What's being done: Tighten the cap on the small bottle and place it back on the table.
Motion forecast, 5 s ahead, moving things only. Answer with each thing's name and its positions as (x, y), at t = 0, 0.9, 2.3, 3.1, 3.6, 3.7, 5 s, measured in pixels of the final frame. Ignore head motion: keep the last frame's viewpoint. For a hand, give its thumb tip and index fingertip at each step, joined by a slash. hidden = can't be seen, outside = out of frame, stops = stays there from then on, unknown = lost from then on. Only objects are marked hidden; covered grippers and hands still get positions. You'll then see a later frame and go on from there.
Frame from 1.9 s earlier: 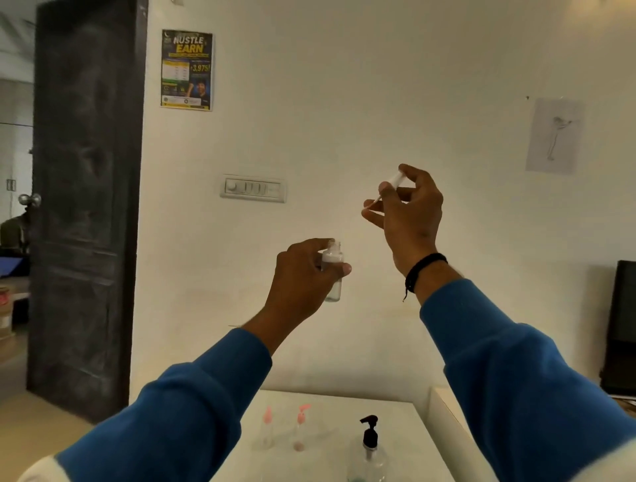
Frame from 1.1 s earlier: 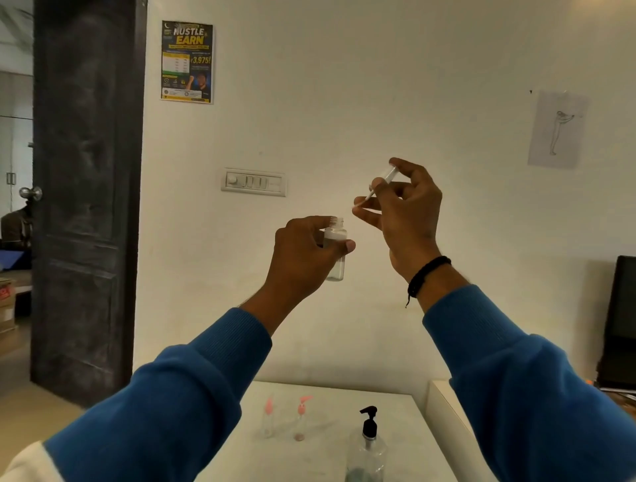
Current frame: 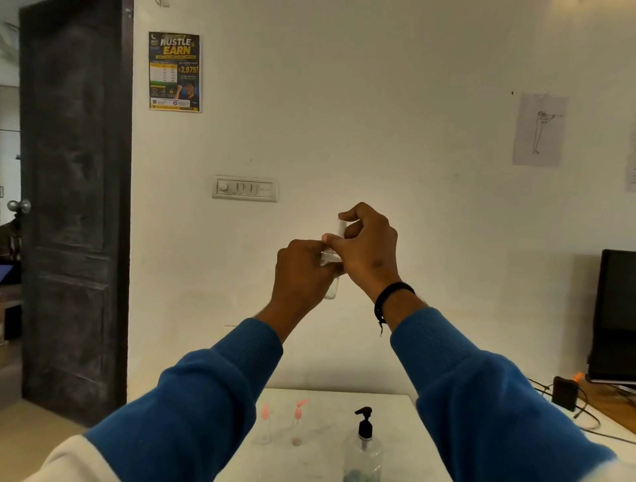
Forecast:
white spray cap with tube: (340, 232) (338, 229) (338, 238) (334, 235) (338, 238) (340, 239) (336, 245)
left hand: (345, 259)/(338, 247) (347, 257)/(338, 250) (343, 262)/(335, 260) (348, 258)/(342, 250) (345, 265)/(341, 263) (347, 267)/(341, 263) (345, 266)/(335, 258)
right hand: (328, 234)/(340, 219) (332, 236)/(333, 213) (326, 240)/(335, 227) (331, 247)/(331, 221) (326, 244)/(332, 225) (326, 242)/(334, 227) (334, 254)/(336, 234)

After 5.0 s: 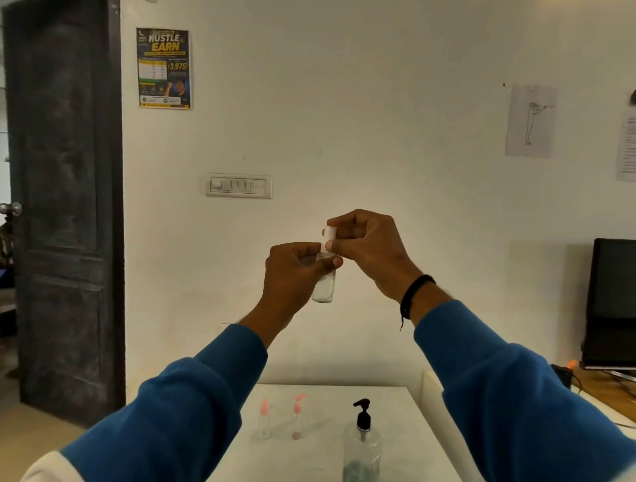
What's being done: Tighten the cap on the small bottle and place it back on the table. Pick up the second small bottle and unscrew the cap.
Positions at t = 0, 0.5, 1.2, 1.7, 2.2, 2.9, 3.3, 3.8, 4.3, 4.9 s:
small clear spray bottle: (324, 277) (319, 290) (315, 399) (318, 428) (328, 422) (330, 429) stops
white spray cap with tube: (329, 238) (321, 253) (315, 373) (318, 415) (330, 410) stops
small clear pump bottle: (296, 425) (296, 425) (296, 425) (296, 425) (296, 425) (296, 425) (296, 425) (292, 413) (295, 380) (307, 308)
pink pump cap with tube: (298, 404) (298, 404) (298, 404) (298, 404) (298, 404) (298, 404) (298, 404) (293, 405) (296, 370) (310, 274)
left hand: (339, 258)/(329, 251) (333, 272)/(322, 263) (321, 389)/(318, 382) (321, 419)/(320, 429) (332, 420)/(330, 420) (320, 434)/(314, 428) (294, 426)/(284, 416) (294, 425)/(287, 416) (297, 396)/(290, 392) (317, 298)/(302, 292)
right hand: (327, 247)/(330, 227) (319, 261)/(321, 243) (313, 368)/(315, 362) (322, 419)/(325, 416) (334, 416)/(337, 411) (325, 430)/(335, 426) (301, 423)/(307, 417) (300, 424)/(302, 418) (302, 393)/(304, 386) (312, 282)/(318, 284)

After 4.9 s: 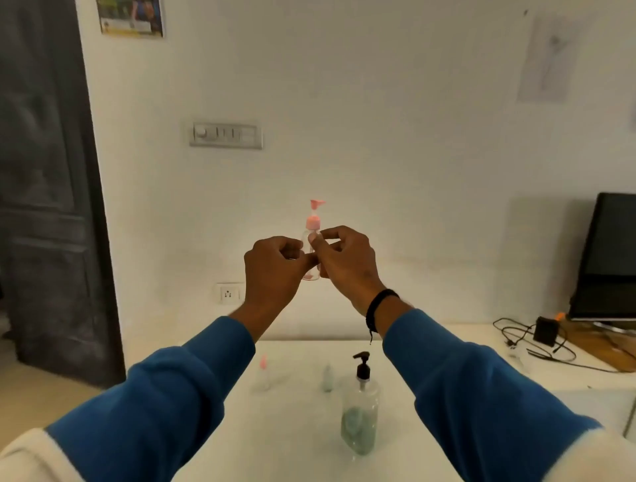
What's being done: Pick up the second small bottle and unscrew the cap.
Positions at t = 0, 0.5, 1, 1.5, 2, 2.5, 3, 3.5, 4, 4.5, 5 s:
small clear pump bottle: (312, 255) (314, 225) (324, 219) (334, 209) (341, 208) (346, 212) (341, 212) (347, 214) (347, 212) (341, 211) (340, 214)
pink pump cap with tube: (314, 217) (314, 184) (327, 175) (340, 161) (338, 157) (349, 161) (342, 162) (349, 163) (349, 160) (344, 163) (345, 162)
left hand: (319, 250)/(301, 244) (320, 220)/(304, 232) (340, 214)/(313, 210) (342, 202)/(325, 202) (341, 199)/(330, 197) (341, 205)/(336, 200) (337, 207)/(333, 204) (347, 206)/(340, 203) (341, 204)/(336, 198) (336, 206)/(331, 199) (338, 209)/(332, 203)
right hand: (312, 232)/(318, 236) (305, 197)/(319, 205) (312, 182)/(336, 201) (324, 164)/(340, 185) (327, 157)/(345, 169) (352, 163)/(347, 176) (348, 161)/(338, 174) (349, 159)/(358, 165) (358, 158)/(351, 165) (354, 158)/(345, 161) (346, 160)/(343, 163)

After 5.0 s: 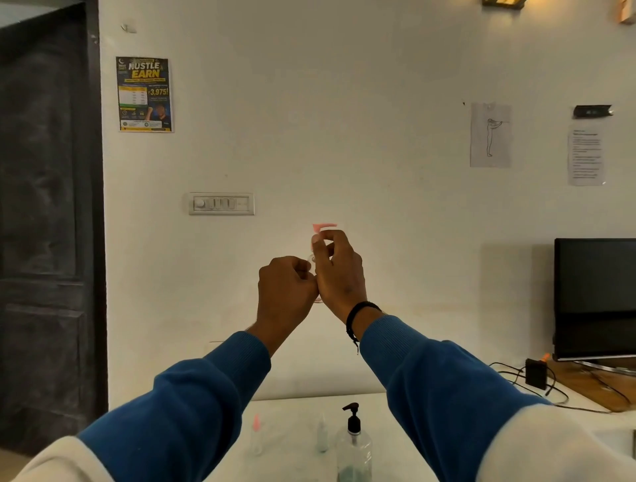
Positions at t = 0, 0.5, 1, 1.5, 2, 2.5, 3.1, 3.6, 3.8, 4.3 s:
small clear pump bottle: (316, 277) (315, 278) (314, 282) (312, 285) (311, 291) (309, 289) (310, 332) (296, 406) (285, 453) (264, 475)
pink pump cap with tube: (319, 236) (315, 238) (317, 241) (315, 242) (317, 227) (344, 189) (341, 292) (314, 404) (303, 460) outside
left hand: (315, 272)/(310, 267) (314, 274)/(310, 270) (313, 277)/(309, 272) (308, 278)/(307, 276) (322, 283)/(301, 297) (322, 284)/(301, 285) (320, 333)/(304, 337) (304, 412)/(292, 399) (292, 463)/(284, 447) outside/(263, 470)
right hand: (318, 235)/(317, 236) (309, 240)/(321, 238) (317, 242)/(316, 241) (311, 244)/(312, 248) (309, 225)/(312, 229) (336, 185)/(338, 192) (326, 291)/(341, 269) (313, 411)/(314, 405) (301, 465)/(303, 461) outside

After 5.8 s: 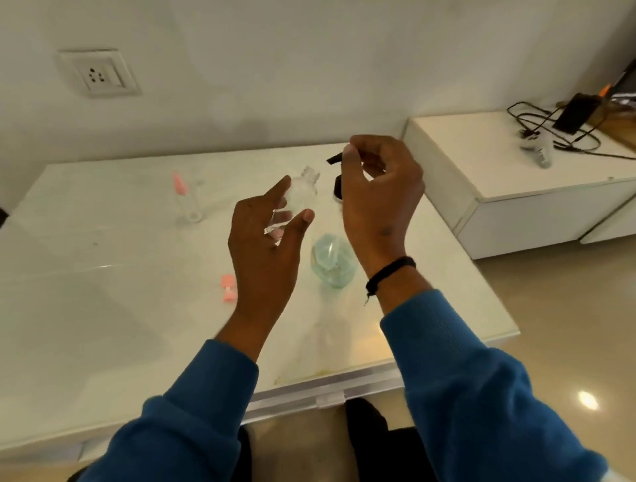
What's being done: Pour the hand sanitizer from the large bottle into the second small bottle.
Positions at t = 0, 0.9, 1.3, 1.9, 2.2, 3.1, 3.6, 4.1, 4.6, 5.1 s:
right hand: (355, 150)/(353, 143) (347, 158)/(350, 155) (344, 158)/(348, 155) (347, 154)/(347, 161) (351, 155)/(348, 171) (354, 149)/(349, 175) (354, 142)/(353, 176) (357, 145)/(348, 169) (351, 144)/(346, 169) (351, 150)/(344, 166)

